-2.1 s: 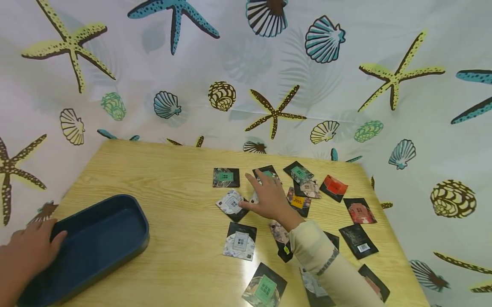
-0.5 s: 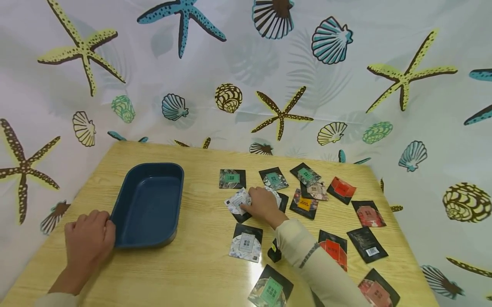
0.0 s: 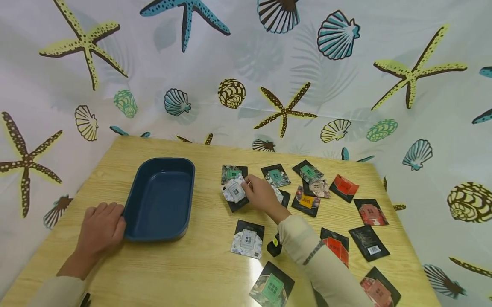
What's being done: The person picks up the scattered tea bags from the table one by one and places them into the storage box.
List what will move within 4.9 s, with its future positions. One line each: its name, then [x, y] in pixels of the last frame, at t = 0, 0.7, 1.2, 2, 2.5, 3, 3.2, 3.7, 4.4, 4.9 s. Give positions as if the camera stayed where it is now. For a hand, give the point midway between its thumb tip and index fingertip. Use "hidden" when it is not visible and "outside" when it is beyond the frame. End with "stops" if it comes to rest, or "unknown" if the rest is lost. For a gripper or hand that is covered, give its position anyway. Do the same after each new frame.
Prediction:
dark blue plastic storage box: [160, 200] [172, 197] stops
white and black tea bag: [236, 193] [197, 188] [176, 215] stops
white and black tea bag: [248, 240] [248, 240] [248, 240] [248, 240] [247, 238] [233, 214] [226, 199] [189, 190] stops
left hand: [127, 215] [139, 210] stops
right hand: [244, 184] [210, 180] [209, 183] [251, 231] [249, 222] [245, 202] [240, 192] [207, 185] [233, 170] [240, 175]

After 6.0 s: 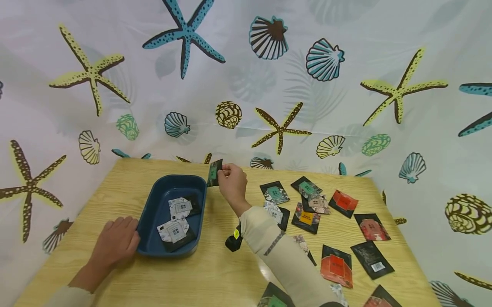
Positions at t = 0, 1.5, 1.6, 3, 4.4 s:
green and black tea bag: [215, 173] [173, 207] stops
teal and black tea bag: [274, 193] [274, 193] [271, 192] [243, 176] [171, 237]
right hand: [221, 168] [271, 182] [274, 188] [251, 174] [227, 190]

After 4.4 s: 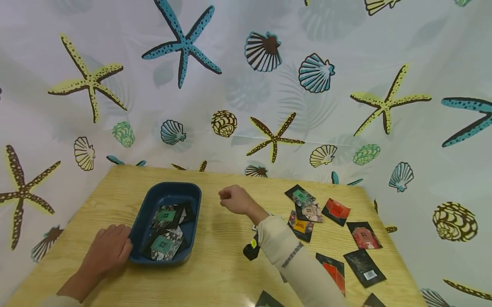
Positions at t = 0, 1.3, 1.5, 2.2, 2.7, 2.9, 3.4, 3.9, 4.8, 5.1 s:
white and black tea bag: hidden [259, 218] [252, 208] [186, 213] [179, 221] stops
right hand: [222, 196] [266, 208] [260, 201] [202, 208] [199, 206] [213, 193] [270, 185] [303, 200] [312, 209] [306, 202]

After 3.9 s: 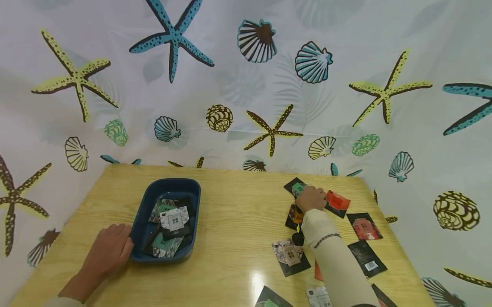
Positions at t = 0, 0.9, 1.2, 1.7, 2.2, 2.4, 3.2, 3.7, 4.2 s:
pink and black tea bag: [308, 207] [305, 209] [300, 205] [238, 190] [186, 203] [184, 203] stops
right hand: [303, 194] [311, 203] [305, 196] [248, 181] [199, 198] [193, 199] [265, 192] [302, 212] [299, 218]

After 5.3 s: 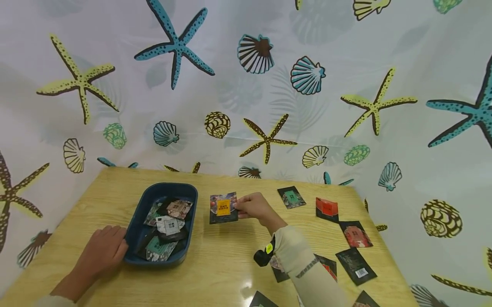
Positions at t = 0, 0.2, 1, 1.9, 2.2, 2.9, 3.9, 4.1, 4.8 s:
orange-label floral tea bag: [224, 208] [202, 214] [174, 227] stops
pink and black tea bag: [278, 268] [278, 268] [278, 268] [278, 268] [280, 256] [229, 227] [155, 229] stops
right hand: [237, 203] [217, 207] [199, 216] [288, 250] [286, 250] [241, 222] [189, 229] [205, 240] [245, 296]

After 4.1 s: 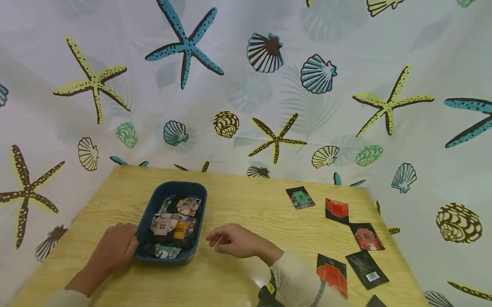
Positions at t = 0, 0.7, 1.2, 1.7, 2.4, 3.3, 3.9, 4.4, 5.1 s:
light green and black tea bag: [270, 301] [270, 301] [260, 301] [263, 300] [239, 249] [191, 229] [183, 239] stops
green and black tea bag: [300, 198] [300, 198] [300, 198] [300, 198] [300, 198] [300, 198] [300, 198] [300, 198] [286, 203]
right hand: [213, 239] [252, 296] [257, 296] [260, 287] [246, 233] [201, 223] [209, 214] [286, 191] [291, 201]

